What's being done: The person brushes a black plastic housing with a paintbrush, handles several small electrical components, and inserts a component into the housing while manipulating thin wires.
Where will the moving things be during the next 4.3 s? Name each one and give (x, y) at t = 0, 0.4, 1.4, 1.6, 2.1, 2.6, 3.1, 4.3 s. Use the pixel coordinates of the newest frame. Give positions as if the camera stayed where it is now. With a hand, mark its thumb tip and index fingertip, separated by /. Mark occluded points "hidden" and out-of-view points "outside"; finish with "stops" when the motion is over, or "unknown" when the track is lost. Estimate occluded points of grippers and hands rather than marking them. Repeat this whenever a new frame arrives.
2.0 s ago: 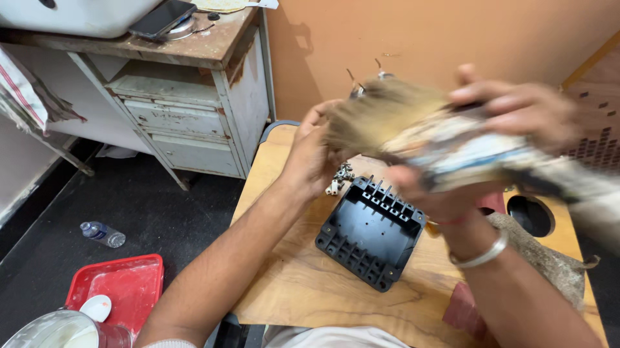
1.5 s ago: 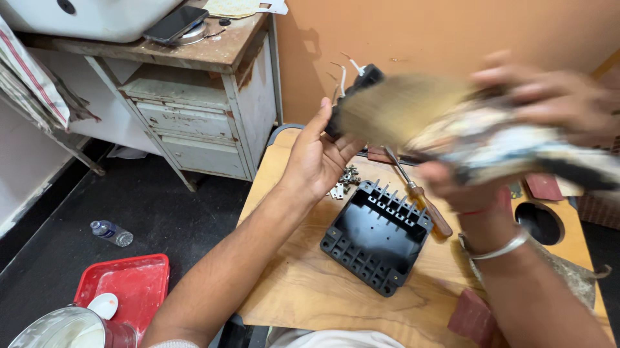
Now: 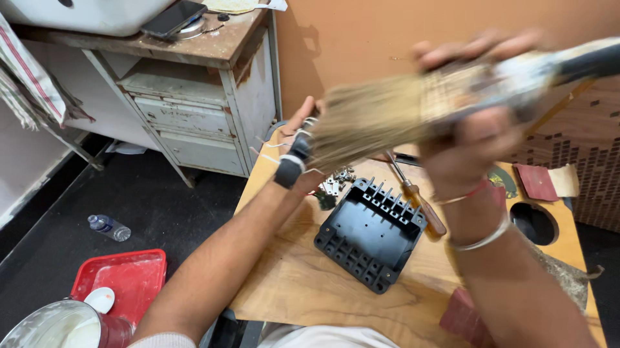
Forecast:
wide paintbrush with paint-stained handle: (465, 97) (491, 104) (602, 202) (557, 202) (554, 208) stops
black coil component with white wires: (296, 155) (274, 142) (285, 144) (305, 150) (354, 174) (396, 189) (414, 184) (400, 182)
left hand: (310, 92)/(324, 104) (287, 103)/(296, 115) (251, 89)/(273, 107) (264, 94)/(287, 112) (314, 134)/(332, 140) (373, 185)/(382, 163) (388, 180)/(371, 129) (403, 197)/(389, 161)
right hand: (459, 130)/(479, 68) (478, 134)/(511, 68) (568, 216)/(616, 178) (532, 220)/(559, 180) (489, 196)/(478, 185) (427, 201)/(411, 176) (451, 180)/(450, 159) (412, 204)/(434, 172)

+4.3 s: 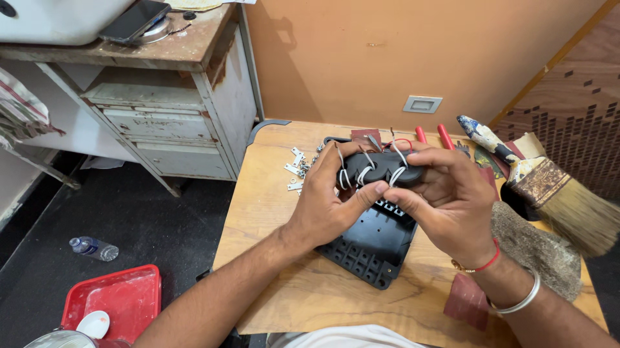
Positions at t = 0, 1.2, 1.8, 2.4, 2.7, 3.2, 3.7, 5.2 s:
black coil component with white wires: (380, 171) (379, 181) (378, 185) (367, 164) (365, 162) (371, 161) (365, 162) (329, 145)
black plastic housing: (370, 238) (370, 238) (370, 238) (370, 238) (370, 238) (370, 238) (370, 238) (359, 226)
left hand: (385, 187)/(366, 150) (400, 225)/(368, 167) (399, 225)/(363, 175) (375, 175)/(363, 157) (369, 164)/(360, 162) (363, 161)/(370, 168) (369, 173)/(360, 167) (334, 143)/(322, 152)
right hand: (394, 193)/(413, 157) (399, 202)/(409, 157) (401, 206)/(413, 166) (440, 156)/(429, 140) (399, 189)/(397, 185) (400, 185)/(398, 182) (403, 175)/(402, 178) (384, 263)/(366, 206)

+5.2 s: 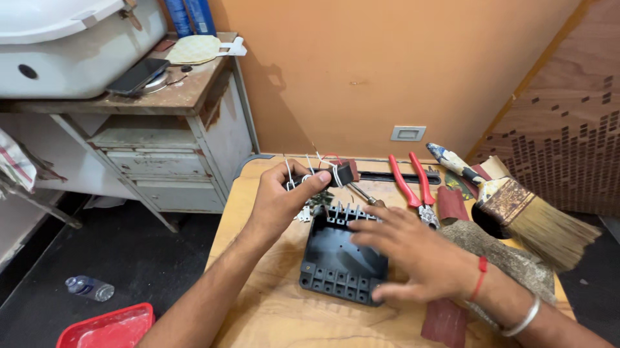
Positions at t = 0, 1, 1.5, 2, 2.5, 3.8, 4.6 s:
black coil component with white wires: (320, 179) (406, 223) (405, 226) (383, 205) (385, 210) (394, 223) (399, 231)
black plastic housing: (344, 256) (367, 272) stops
left hand: (324, 177)/(314, 185) (412, 217)/(392, 232) (411, 228)/(397, 228) (393, 212)/(377, 206) (396, 216)/(379, 208) (404, 234)/(380, 227) (411, 244)/(384, 236)
right hand: (375, 293)/(356, 236) (429, 277)/(443, 215) (426, 269)/(453, 212) (434, 241)/(444, 217) (430, 234)/(419, 243) (433, 240)/(432, 248) (433, 239)/(434, 250)

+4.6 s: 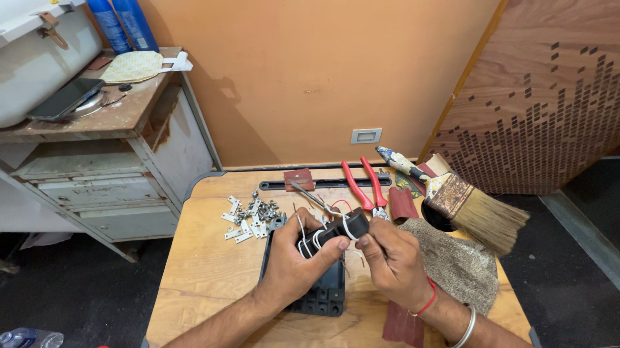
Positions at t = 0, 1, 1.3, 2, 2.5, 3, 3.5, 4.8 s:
black coil component with white wires: (332, 233) (330, 221) (342, 231) (340, 237) (330, 230) (326, 224) (325, 227) (316, 217)
left hand: (342, 244)/(320, 240) (339, 239)/(318, 212) (322, 241)/(320, 194) (350, 236)/(346, 215) (337, 221)/(337, 210) (334, 228)/(322, 208) (333, 227)/(330, 218) (323, 211)/(318, 199)
right hand: (362, 236)/(366, 246) (353, 229)/(360, 226) (362, 222)/(368, 219) (354, 229)/(363, 223) (343, 232)/(352, 226) (349, 227)/(351, 219) (347, 242)/(351, 240) (341, 246)/(343, 237)

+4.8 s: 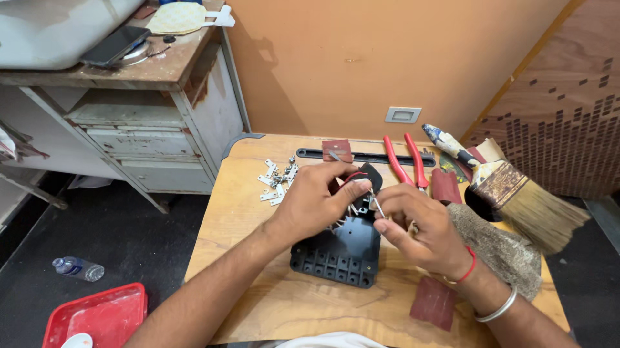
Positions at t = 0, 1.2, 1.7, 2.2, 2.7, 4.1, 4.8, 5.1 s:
black coil component with white wires: (356, 190) (358, 195) (333, 187) (336, 180) (335, 181) (198, 118) (215, 124) (220, 124)
black analog multimeter with red leads: hidden hidden hidden hidden outside (267, 126) hidden hidden
left hand: (367, 185)/(360, 172) (361, 196)/(365, 175) (332, 161)/(347, 180) (340, 157)/(350, 170) (341, 157)/(351, 169) (177, 83)/(204, 88) (201, 95)/(223, 104) (207, 95)/(228, 102)
right hand: (380, 223)/(382, 214) (430, 198)/(401, 203) (415, 229)/(406, 235) outside outside (256, 103)/(252, 108) (235, 118)/(231, 120) (232, 112)/(227, 113)

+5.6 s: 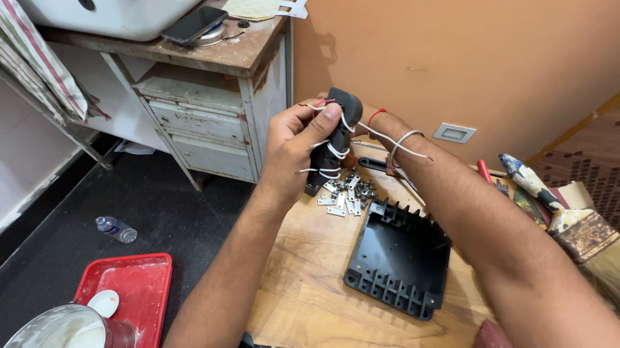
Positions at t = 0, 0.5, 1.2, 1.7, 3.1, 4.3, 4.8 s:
black coil component with white wires: (332, 140) (383, 184) (427, 211) (428, 216) (433, 232) (420, 226) (429, 244)
left hand: (331, 110)/(346, 118) (392, 161)/(402, 166) (426, 190)/(449, 201) (432, 189)/(455, 201) (438, 207)/(462, 215) (421, 181)/(450, 221) (447, 209)/(460, 236)
right hand: (311, 121)/(308, 119) (433, 121)/(420, 118) (487, 222)/(480, 209) (474, 215)/(480, 214) (507, 251)/(505, 238) (496, 227)/(503, 227) (471, 243)/(482, 236)

